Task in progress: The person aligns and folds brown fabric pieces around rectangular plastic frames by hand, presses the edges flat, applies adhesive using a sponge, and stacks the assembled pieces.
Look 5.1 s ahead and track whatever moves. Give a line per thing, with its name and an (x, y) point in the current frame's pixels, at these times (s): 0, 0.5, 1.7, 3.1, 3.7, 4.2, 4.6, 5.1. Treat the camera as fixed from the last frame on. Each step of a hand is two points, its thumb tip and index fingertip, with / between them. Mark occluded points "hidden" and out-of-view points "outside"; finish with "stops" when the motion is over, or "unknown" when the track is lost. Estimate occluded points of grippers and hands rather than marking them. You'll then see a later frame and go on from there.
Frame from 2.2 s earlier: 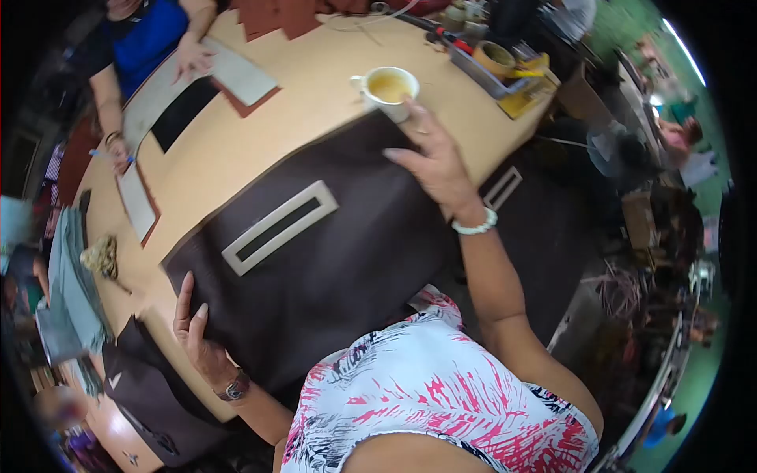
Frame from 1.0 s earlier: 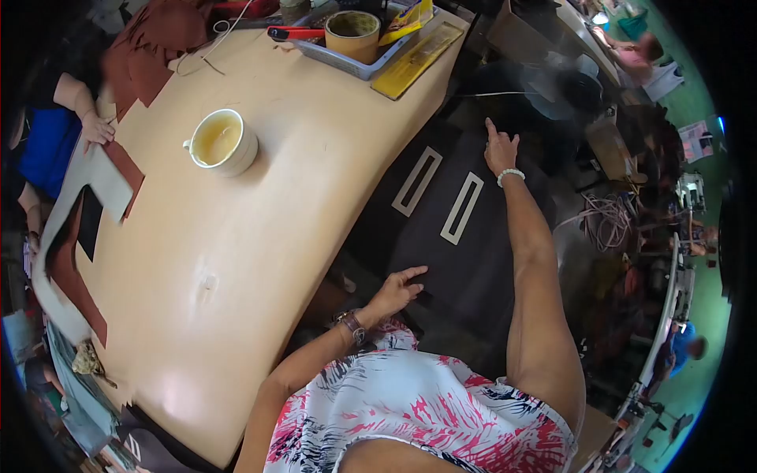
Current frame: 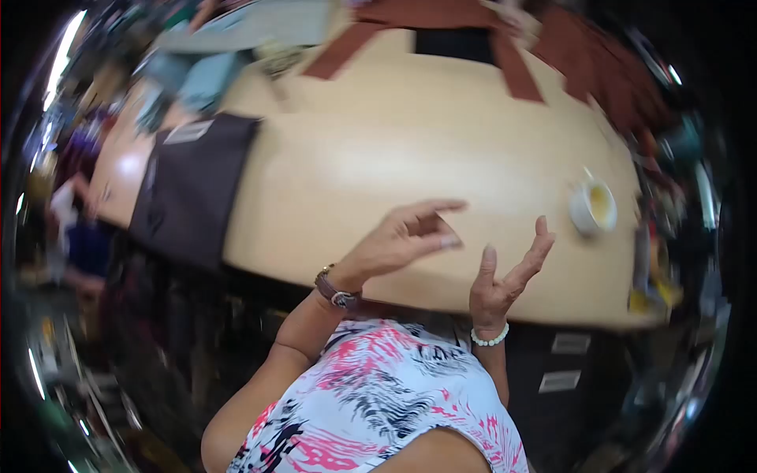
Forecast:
dark brown fabric panel with rectangular frame: (195, 189) (195, 189) (197, 194) (419, 248) (445, 243) (457, 244) stops
large dark-handled scissors: (151, 203) (151, 203) (144, 187) (151, 203) stops
left hand: (449, 238)/(458, 202) (231, 176)/(211, 162) (150, 192)/(144, 188) (384, 245)/(376, 187) (409, 182)/(403, 163) (415, 208)/(405, 182) (393, 173)/(380, 143) (294, 43)/(266, 33)
right hand: (492, 248)/(553, 231) (376, 212)/(391, 169) (213, 144)/(214, 101) (511, 271)/(556, 268) (568, 278)/(596, 258) (581, 299)/(610, 288) (420, 159)/(438, 112) (405, 170)/(436, 114)

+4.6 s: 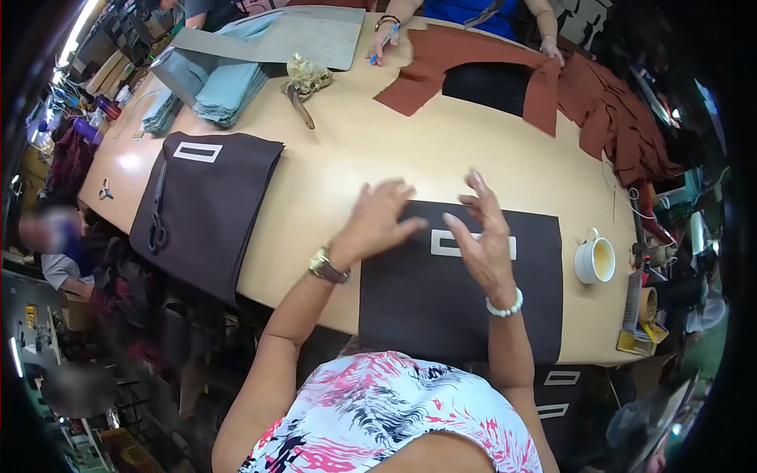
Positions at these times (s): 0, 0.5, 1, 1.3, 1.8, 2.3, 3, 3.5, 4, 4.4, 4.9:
yellowish glue-caked lump with wooden-handled brush: (306, 78) (311, 76) (346, 121) (369, 156) (380, 157) (379, 164) (381, 164) (380, 164) (378, 166) (372, 169) (360, 159)
left hand: (419, 222)/(407, 189) (321, 65)/(293, 49) (344, 114)/(334, 84) (369, 148)/(362, 120) (381, 142)/(373, 118) (378, 146)/(373, 123) (381, 146)/(374, 124) (379, 146)/(373, 123) (376, 147)/(372, 124) (370, 153)/(371, 128) (363, 141)/(363, 125)
right hand: (452, 218)/(473, 174) (437, 226)/(470, 175) (428, 223)/(452, 172) (404, 149)/(396, 118) (404, 175)/(395, 147) (404, 181)/(396, 154) (406, 210)/(400, 166) (404, 214)/(395, 167) (400, 221)/(381, 180) (406, 209)/(396, 162) (346, 162)/(374, 126)

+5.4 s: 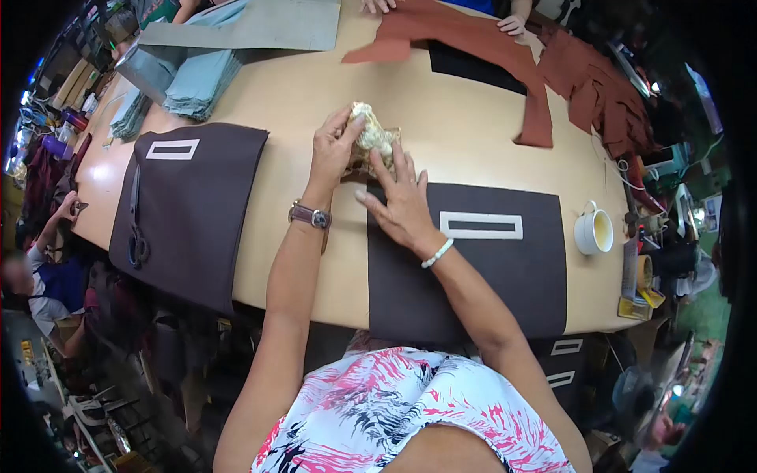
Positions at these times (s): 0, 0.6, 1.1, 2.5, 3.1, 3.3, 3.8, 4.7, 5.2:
yellowish glue-caked lump with wooden-handled brush: (370, 142) (372, 144) (280, 82) stops
left hand: (361, 120)/(357, 105) (362, 121)/(360, 103) (261, 63)/(254, 59) unknown
right hand: (355, 200)/(372, 154) (396, 157)/(405, 123) (556, 271)/(578, 254) (584, 234)/(597, 233) (602, 267)/(595, 255) (554, 272)/(546, 242) (523, 257)/(528, 229) (517, 261)/(516, 225) (465, 252)/(466, 215)

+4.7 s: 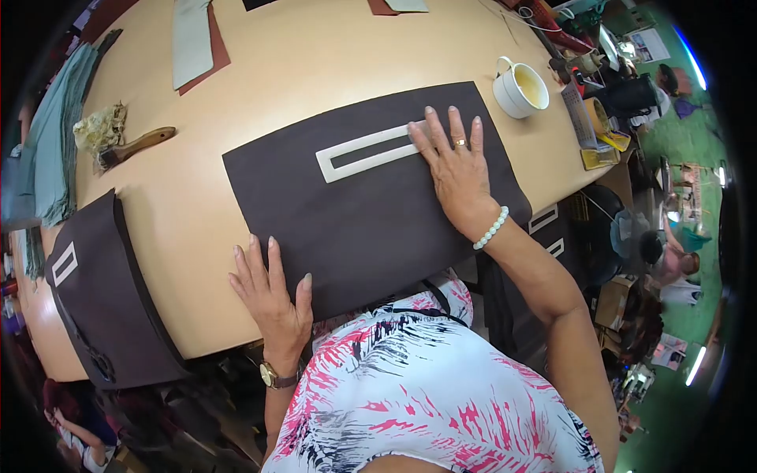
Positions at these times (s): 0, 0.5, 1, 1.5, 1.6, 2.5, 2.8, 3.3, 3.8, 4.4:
dark brown fabric panel with rectangular frame: (373, 199) (373, 199) (373, 199) (381, 195) (383, 193) (319, 17) (345, 145) (315, 52) outside (359, 163)
left hand: (303, 277)/(271, 241) (300, 275)/(276, 244) (301, 272)/(274, 242) (286, 277)/(279, 274) (243, 222)/(245, 223) (114, 150)/(102, 96) (231, 262)/(224, 223) (145, 57)/(148, 28) unknown
right hand: (437, 161)/(414, 122) (365, 184)/(341, 143) (450, 167)/(443, 110) (510, 183)/(526, 155) (502, 110)/(515, 83) outside (512, 145)/(527, 97) outside unknown

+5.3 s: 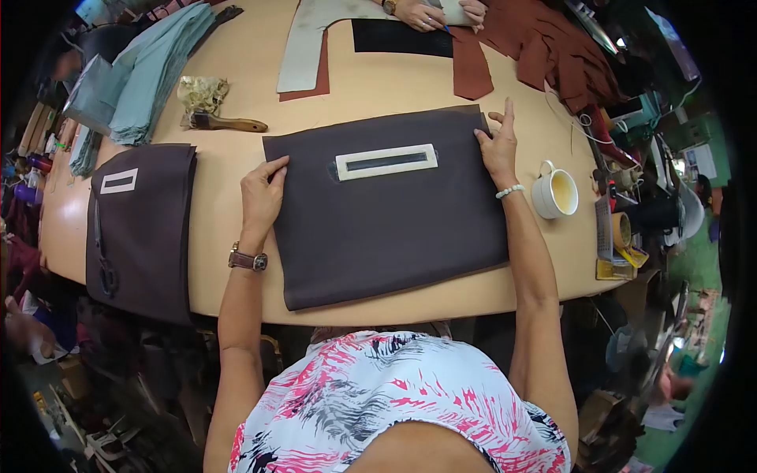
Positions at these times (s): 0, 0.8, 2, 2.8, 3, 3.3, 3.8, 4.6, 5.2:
dark brown fabric panel with rectangular frame: (390, 207) (385, 209) (397, 225) (399, 201) (405, 201) (404, 202) (425, 209) (517, 439) (508, 388)
left hand: (283, 168)/(285, 157) (314, 189)/(304, 157) (297, 255)/(271, 250) (296, 198)/(288, 197) (283, 181)/(259, 181) (291, 184)/(274, 181) (289, 193)/(292, 159) (504, 419)/(521, 421) (485, 413)/(495, 393)
right hand: (478, 131)/(509, 100) (475, 122)/(507, 90) (489, 210)/(527, 188) (472, 131)/(499, 114) (474, 132)/(500, 115) (473, 134)/(498, 115) (491, 127)/(520, 111) (565, 452)/(585, 448) (562, 363)/(575, 353)

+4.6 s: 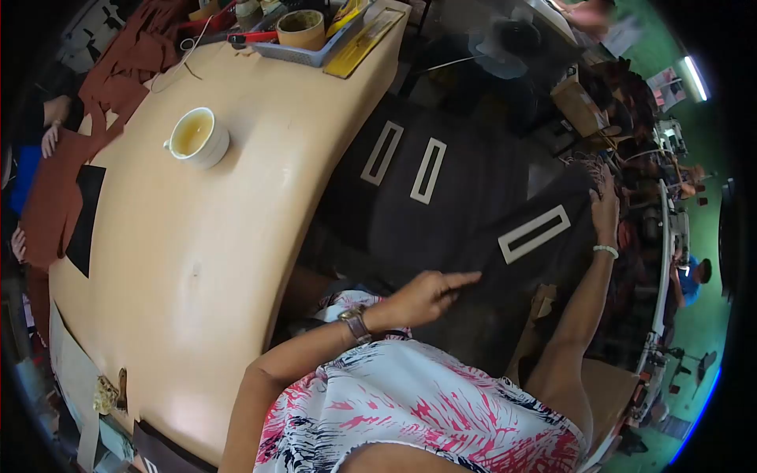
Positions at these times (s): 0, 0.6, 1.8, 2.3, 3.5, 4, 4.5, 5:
dark brown fabric panel with rectangular frame: (526, 254) (464, 221) hidden hidden hidden hidden (309, 373) (309, 373)
dark brown fabric panel with rectangular frame: (163, 452) (163, 452) (163, 452) outside (188, 461) (205, 355) (207, 352) (233, 320)
left hand: (454, 296)/(478, 271) (457, 288)/(449, 254) (165, 455)/(166, 458) (172, 461)/(166, 458) outside (123, 425)/(110, 419) (177, 361)/(144, 354) unknown
right hand: (593, 188)/(605, 161) (478, 137)/(473, 116) (200, 335)/(164, 316) (178, 381)/(143, 383) (127, 408)/(93, 383) (151, 246)/(147, 196) (203, 255)/(197, 205) (270, 206)/(255, 155)

